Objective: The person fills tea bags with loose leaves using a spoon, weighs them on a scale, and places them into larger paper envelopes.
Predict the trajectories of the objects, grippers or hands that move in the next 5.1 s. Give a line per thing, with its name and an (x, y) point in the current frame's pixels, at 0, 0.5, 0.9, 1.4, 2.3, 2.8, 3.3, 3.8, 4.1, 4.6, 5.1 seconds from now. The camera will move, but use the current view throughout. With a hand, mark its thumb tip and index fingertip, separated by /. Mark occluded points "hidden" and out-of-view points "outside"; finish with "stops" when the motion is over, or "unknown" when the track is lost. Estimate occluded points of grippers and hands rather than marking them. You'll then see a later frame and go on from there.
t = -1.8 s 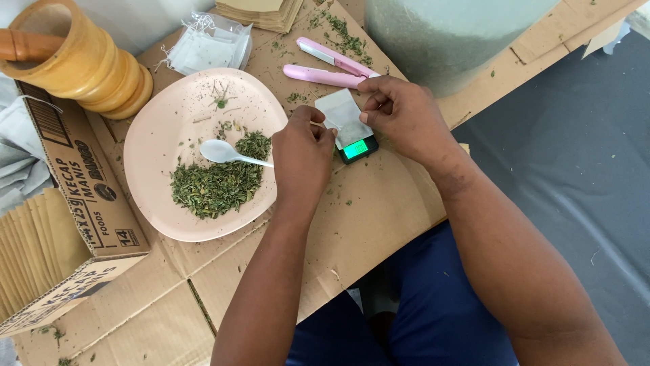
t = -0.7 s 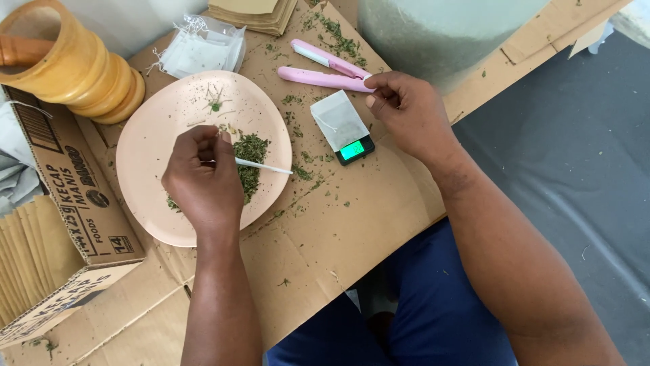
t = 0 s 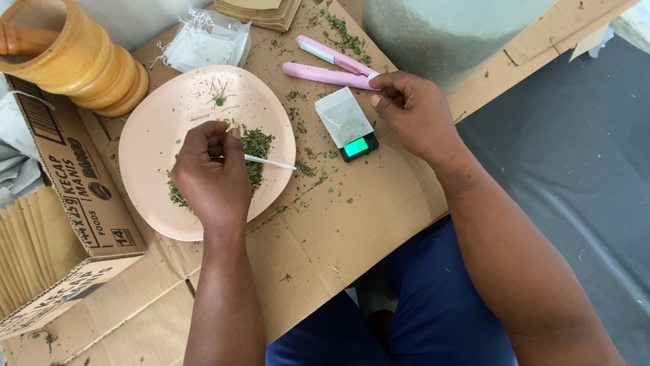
white filled tea bag: (343, 116) (343, 116) (343, 116) (343, 116) (343, 116) (343, 115) (321, 105) (286, 130) (283, 128) (293, 126) (271, 162)
left hand: (224, 131)/(222, 125) (226, 131)/(222, 125) (227, 132)/(223, 126) (228, 131)/(225, 127) (228, 131)/(224, 125) (228, 132)/(224, 125) (270, 136)/(258, 118) (269, 133)/(273, 124) (274, 133)/(275, 130) (289, 141)/(284, 135) (278, 173)/(263, 112)
right hand: (376, 98)/(372, 88) (378, 97)/(373, 88) (378, 98)/(374, 88) (378, 99)/(373, 87) (365, 112)/(361, 97) (366, 112)/(360, 94) (344, 108)/(330, 96) (309, 137)/(302, 124) (297, 131)/(291, 102) (285, 141)/(275, 127) (285, 179)/(267, 180)

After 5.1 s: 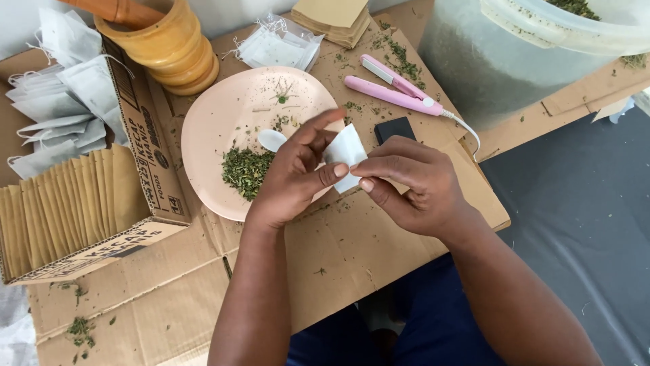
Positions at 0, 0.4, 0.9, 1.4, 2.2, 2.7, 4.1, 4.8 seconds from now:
white filled tea bag: (345, 158) (330, 137) (298, 122) (282, 122) (238, 194) (241, 200) (245, 201) (251, 191)
pink mini heat sealer: (395, 89) (395, 89) (389, 86) (359, 83) (267, 184) (269, 186) (266, 188) (274, 178)
left hand: (346, 169)/(341, 113) (323, 141)/(322, 128) (293, 123)/(292, 115) (278, 126)/(273, 113) (234, 194)/(231, 180) (237, 197)/(233, 184) (241, 200)/(237, 185) (251, 202)/(245, 183)
right hand: (363, 173)/(349, 171) (391, 114)/(387, 92) (404, 105)/(393, 80) (378, 115)/(372, 62) (276, 206)/(270, 160) (281, 204)/(278, 165) (278, 202)/(277, 168) (284, 192)/(286, 160)

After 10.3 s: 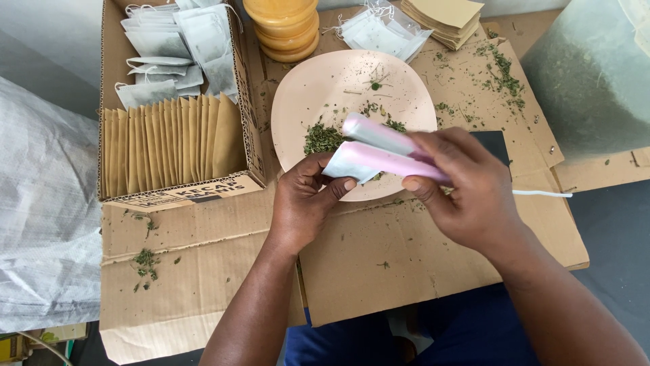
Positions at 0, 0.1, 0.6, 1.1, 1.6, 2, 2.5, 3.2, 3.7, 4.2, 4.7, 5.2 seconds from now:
white filled tea bag: (352, 164) (357, 163) (354, 159) (354, 158) (356, 159) (360, 168) (343, 194) stops
pink mini heat sealer: (400, 153) (419, 139) (509, 89) (499, 93) (499, 99) stops
brown paper envelope: (444, 10) (444, 10) (444, 10) (444, 10) (444, 10) (444, 10) (444, 10) (444, 10) (444, 10) (441, 3) (441, 2) outside
left hand: (353, 183)/(347, 159) (352, 183)/(346, 157) (353, 182)/(345, 157) (352, 180)/(346, 157) (355, 181)/(348, 158) (362, 186)/(354, 162) (337, 183)/(331, 164) (346, 144)/(340, 127) (365, 76)/(361, 64) (366, 76)/(364, 62) (366, 75)/(364, 62) (365, 61)/(360, 47)
right hand: (406, 179)/(413, 131) (422, 168)/(426, 120) (508, 104)/(525, 79) (508, 112)/(512, 90) (415, 146)/(408, 121) (376, 166)/(370, 151) (359, 193)/(349, 178) (432, 114)/(425, 99) (477, 39)/(466, 16) (474, 47)/(455, 42) (465, 26)/(455, 16) (471, 14)/(462, 6)

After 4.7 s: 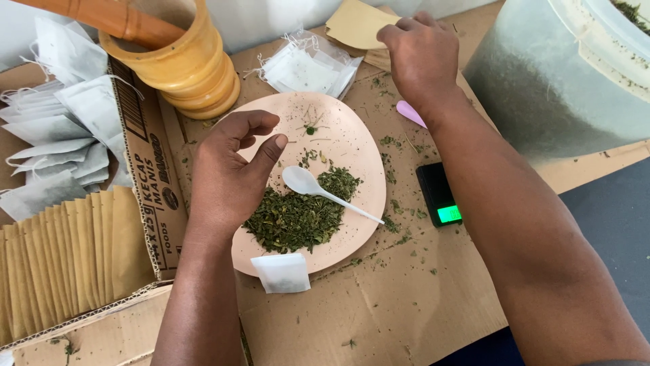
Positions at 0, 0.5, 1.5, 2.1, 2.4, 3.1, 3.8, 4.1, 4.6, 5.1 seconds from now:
brown paper envelope: (364, 25) (361, 24) (188, 351) outside outside outside (203, 303) (202, 297) (220, 274) (218, 266)
left hand: (280, 138)/(276, 123) (260, 140)/(253, 121) (212, 339)/(177, 321) outside/(181, 341) (208, 363)/(188, 333) (211, 338)/(191, 320) (222, 285)/(207, 273) (220, 274)/(213, 267) (217, 258)/(221, 250) (223, 254)/(216, 250)
right hand: (396, 45)/(383, 36) (389, 46)/(376, 40) (234, 331)/(196, 313) (228, 348)/(203, 358) (218, 363)/outside (232, 354)/(200, 352) (225, 297)/(226, 294) (218, 303)/(218, 298) (239, 289)/(252, 270) (232, 272)/(264, 268)

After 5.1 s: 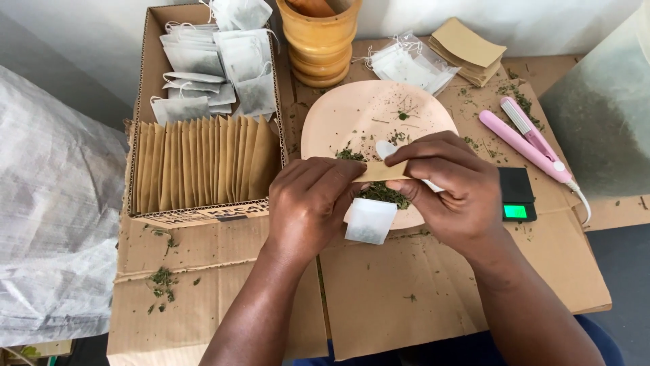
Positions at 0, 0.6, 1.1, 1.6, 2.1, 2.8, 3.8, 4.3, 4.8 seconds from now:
white filled tea bag: (371, 221) (371, 221) (371, 221) (371, 221) (371, 221) (371, 221) (371, 221) (370, 226) (392, 212)
brown paper envelope: (379, 172) (390, 172) (392, 172) (395, 184) (394, 193) (390, 176) (373, 182) (371, 178) (371, 175)
left hand: (362, 175)/(359, 169) (359, 179)/(359, 172) (356, 174)/(355, 164) (336, 178)/(354, 166) (378, 227)/(411, 135) (376, 203)/(406, 134) (367, 210)/(391, 144) (372, 202)/(389, 140) (370, 203)/(384, 136)
right hand: (387, 180)/(409, 184) (395, 186)/(420, 182) (410, 185)/(437, 201) (417, 179)/(396, 182) (396, 175)/(424, 195) (415, 190)/(408, 186) (442, 184)/(433, 187) (377, 212)/(376, 191) (408, 200)/(398, 187)

